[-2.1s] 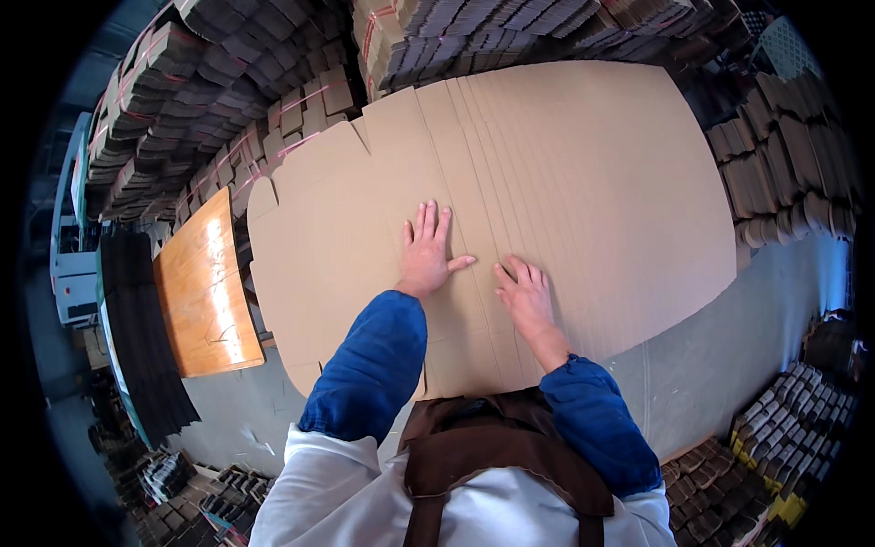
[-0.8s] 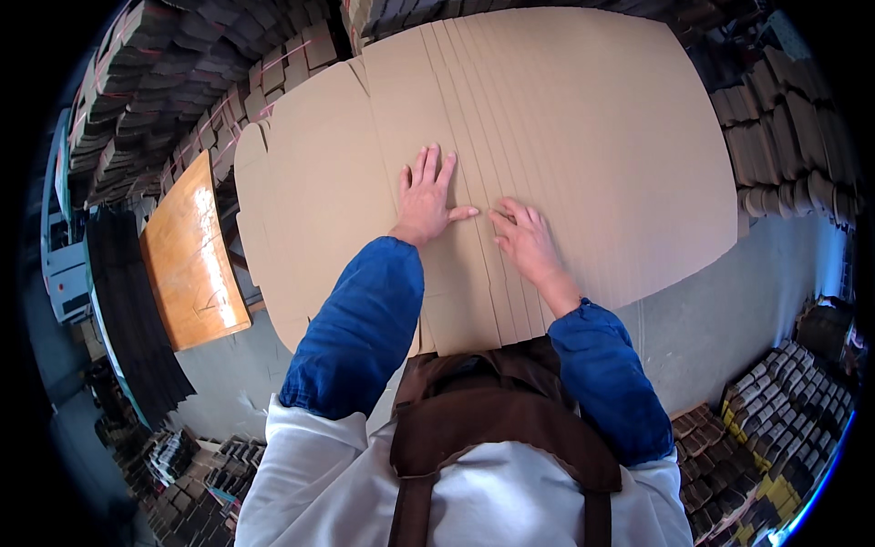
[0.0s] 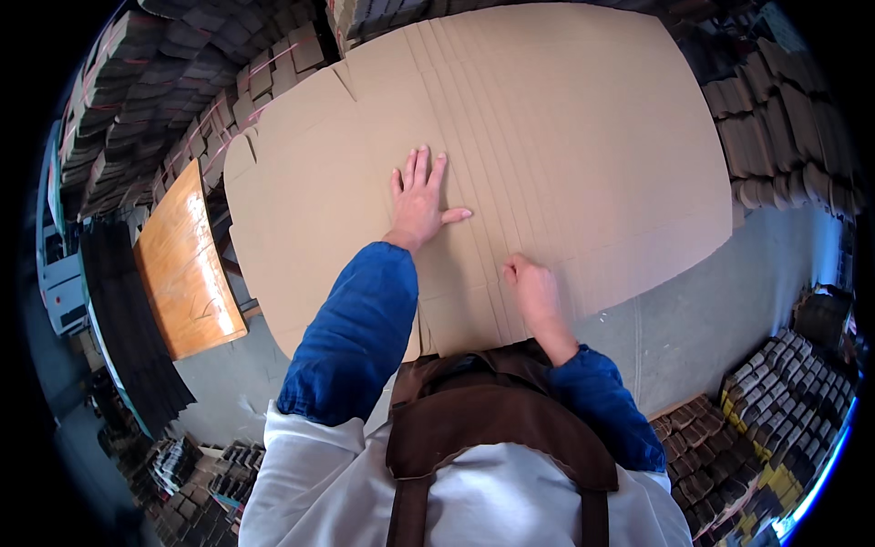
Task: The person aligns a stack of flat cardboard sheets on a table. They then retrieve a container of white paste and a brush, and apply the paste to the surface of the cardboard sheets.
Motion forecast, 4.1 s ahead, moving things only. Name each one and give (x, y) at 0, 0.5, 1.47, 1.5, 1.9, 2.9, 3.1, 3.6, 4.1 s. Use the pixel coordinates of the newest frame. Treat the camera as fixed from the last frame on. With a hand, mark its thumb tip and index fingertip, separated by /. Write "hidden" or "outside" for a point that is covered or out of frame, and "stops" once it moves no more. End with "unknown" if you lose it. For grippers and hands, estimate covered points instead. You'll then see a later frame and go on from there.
left hand: (464, 217)/(438, 156) (466, 214)/(463, 157) (467, 214)/(462, 156) (466, 214)/(460, 155) (467, 219)/(439, 156) unknown
right hand: (504, 269)/(508, 266) (497, 276)/(500, 276) (496, 274)/(489, 248) (497, 274)/(487, 246) (492, 275)/(485, 247) (493, 279)/(487, 247) (492, 281)/(487, 247) (491, 283)/(487, 249) (482, 240)/(477, 209)

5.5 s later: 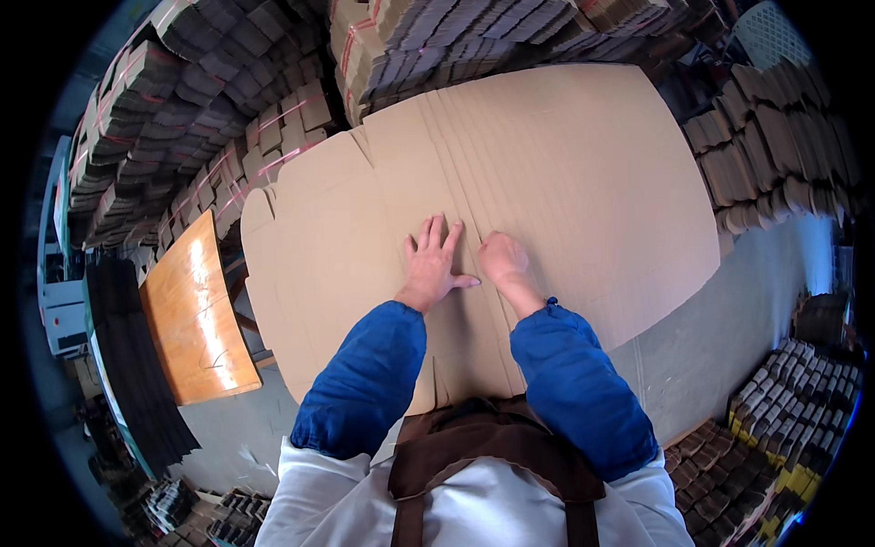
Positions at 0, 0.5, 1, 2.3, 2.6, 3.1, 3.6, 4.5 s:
right hand: (483, 245)/(486, 246) (484, 243)/(485, 244) (484, 244)/(484, 246) (485, 276)/(478, 251) (381, 399)/(349, 374) (657, 468)/(672, 458) (591, 434)/(589, 434) (679, 438)/(671, 436)

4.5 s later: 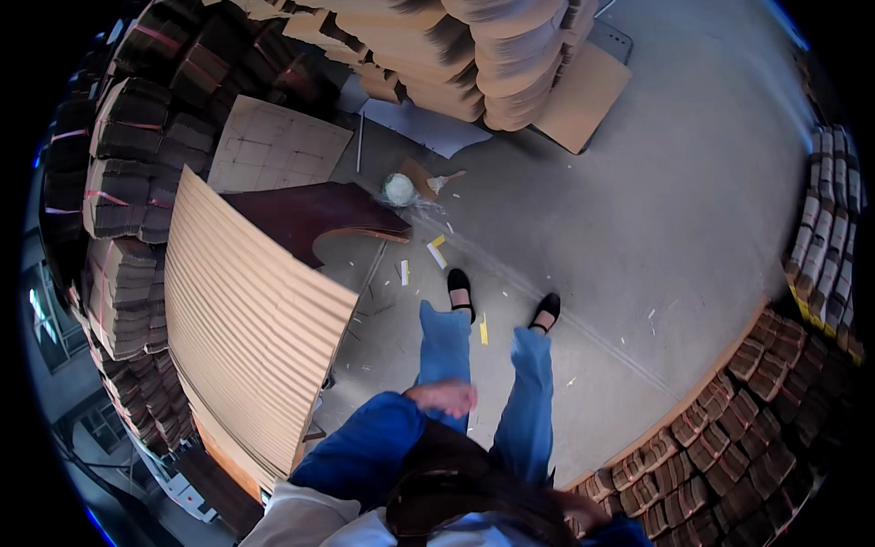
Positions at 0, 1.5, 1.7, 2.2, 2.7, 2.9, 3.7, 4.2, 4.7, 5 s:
green bowl of white paste with plastic wrap and cardboard scrap: (399, 189) (400, 185) (404, 185) (451, 195) (515, 231) (460, 286) (270, 482) (232, 463) (207, 423) (211, 411)
wooden-handled paste brush: (444, 181) (443, 182) (446, 183) (497, 200) (574, 292) (592, 414) (570, 527) (185, 437) (213, 495) (215, 494)
left hand: (465, 407)/(468, 408) (388, 203)/(397, 200) (390, 203)/(399, 199) (432, 215)/(441, 213) (481, 257)/(492, 244) (429, 306)/(448, 268) (288, 468)/(303, 439) (246, 464)/(254, 443) (214, 428)/(223, 410) (217, 419)/(226, 403)
right hand: (553, 498)/(544, 490) (458, 195)/(453, 190) (461, 199)/(457, 195) (512, 240)/(509, 233) (571, 332)/(574, 324) (572, 363)/(569, 349) (689, 425)/(696, 401) (199, 398)/(204, 376) (237, 464)/(242, 459) (243, 467)/(247, 464)

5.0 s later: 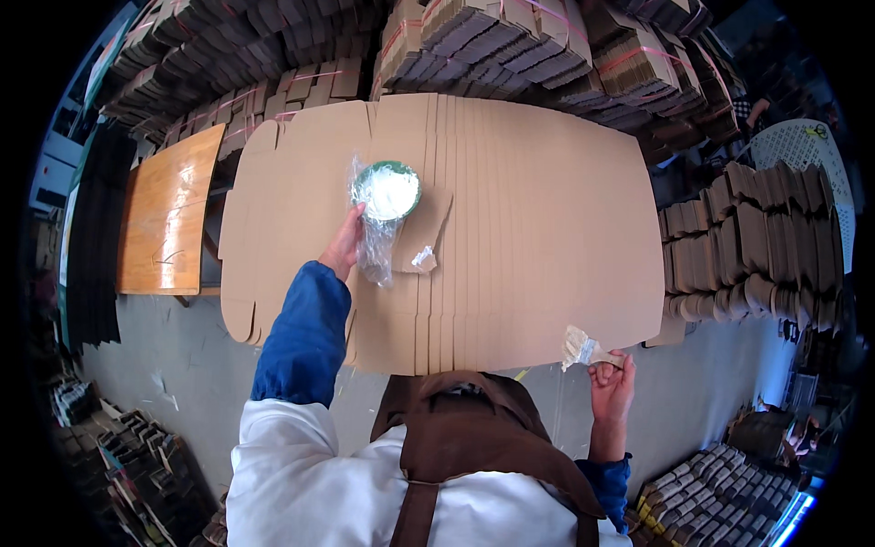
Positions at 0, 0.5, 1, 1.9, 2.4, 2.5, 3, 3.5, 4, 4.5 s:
wooden-handled paste brush: (589, 353) (579, 346) (560, 278) (392, 193) (400, 183) (411, 177) (433, 180) (478, 137) (678, 205) (628, 183)
left hand: (361, 202)/(376, 204) (356, 203)/(375, 208) (330, 223)/(341, 229) (374, 222)/(366, 206) (372, 221)/(365, 206) (371, 218)/(366, 204) (365, 217)/(364, 208) (336, 233)/(335, 226) (533, 265)/(532, 241) (526, 271)/(519, 236)
right hand: (632, 356)/(614, 352) (620, 346)/(603, 344) (604, 279)/(591, 276) (385, 180)/(395, 176) (405, 158)/(412, 165) (428, 148)/(430, 161) (469, 166)/(453, 184) (506, 141)/(482, 145) (699, 214)/(690, 217) (646, 181)/(639, 184)

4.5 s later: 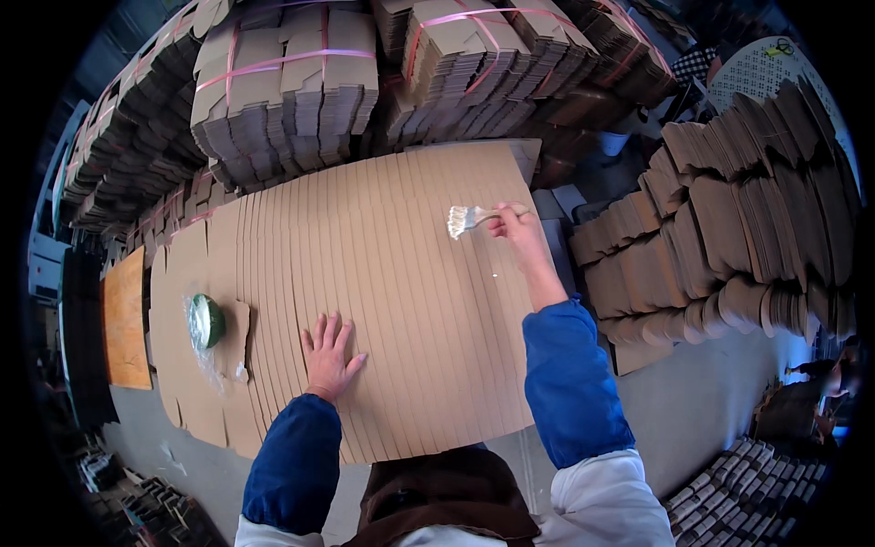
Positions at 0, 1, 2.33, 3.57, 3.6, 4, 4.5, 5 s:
wooden-handled paste brush: (476, 217) (543, 270) (515, 294) (190, 307) (192, 305) (207, 303) (239, 276) (231, 290)
left hand: (363, 359)/(347, 323) (360, 361)/(343, 327) (365, 354)/(350, 320) (398, 340)/(382, 309) (398, 337)/(383, 306) (387, 334)/(379, 304) (376, 331)/(362, 301) (384, 333)/(370, 304)
right hand: (503, 205)/(497, 212) (547, 259)/(547, 263) (530, 289)/(532, 286) (184, 307)/(192, 299) (187, 307)/(195, 298) (202, 305)/(209, 294) (243, 253)/(248, 268) (237, 264)/(238, 276)

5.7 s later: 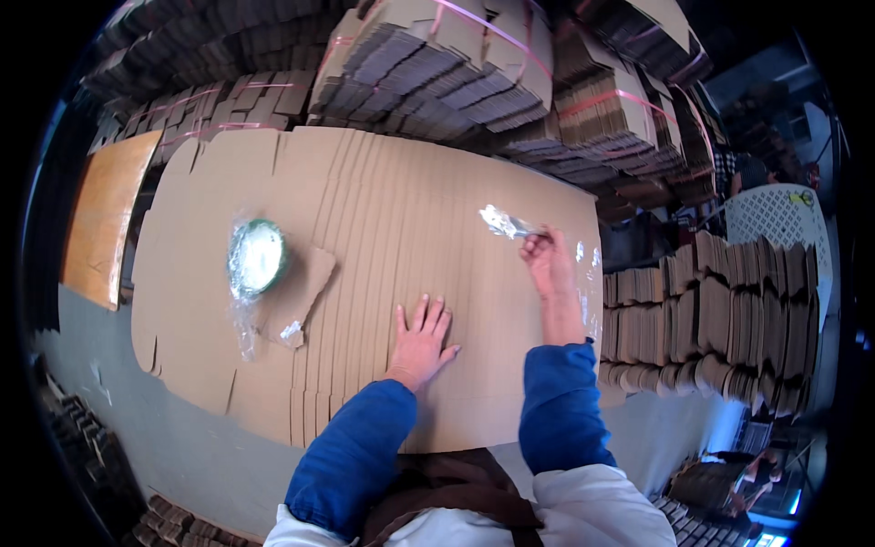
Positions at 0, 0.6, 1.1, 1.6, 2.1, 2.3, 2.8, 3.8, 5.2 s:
wooden-handled paste brush: (511, 226) (555, 282) (523, 289) (526, 358) (487, 379) (587, 376) (544, 358) (551, 290) (565, 254)
left hand: (455, 348)/(446, 311) (441, 349)/(433, 311) (436, 342)/(430, 307) (434, 337)/(428, 304) (437, 336)/(432, 303) (432, 335)/(428, 302) (419, 338)/(415, 304) unknown
right hand: (544, 223)/(532, 225) (570, 274)/(565, 276) (535, 286)/(533, 288) (523, 365)/(526, 361) (501, 410)/(497, 393) (575, 392)/(575, 381) (567, 379)/(566, 368) (569, 305)/(566, 299) (559, 268)/(557, 258)

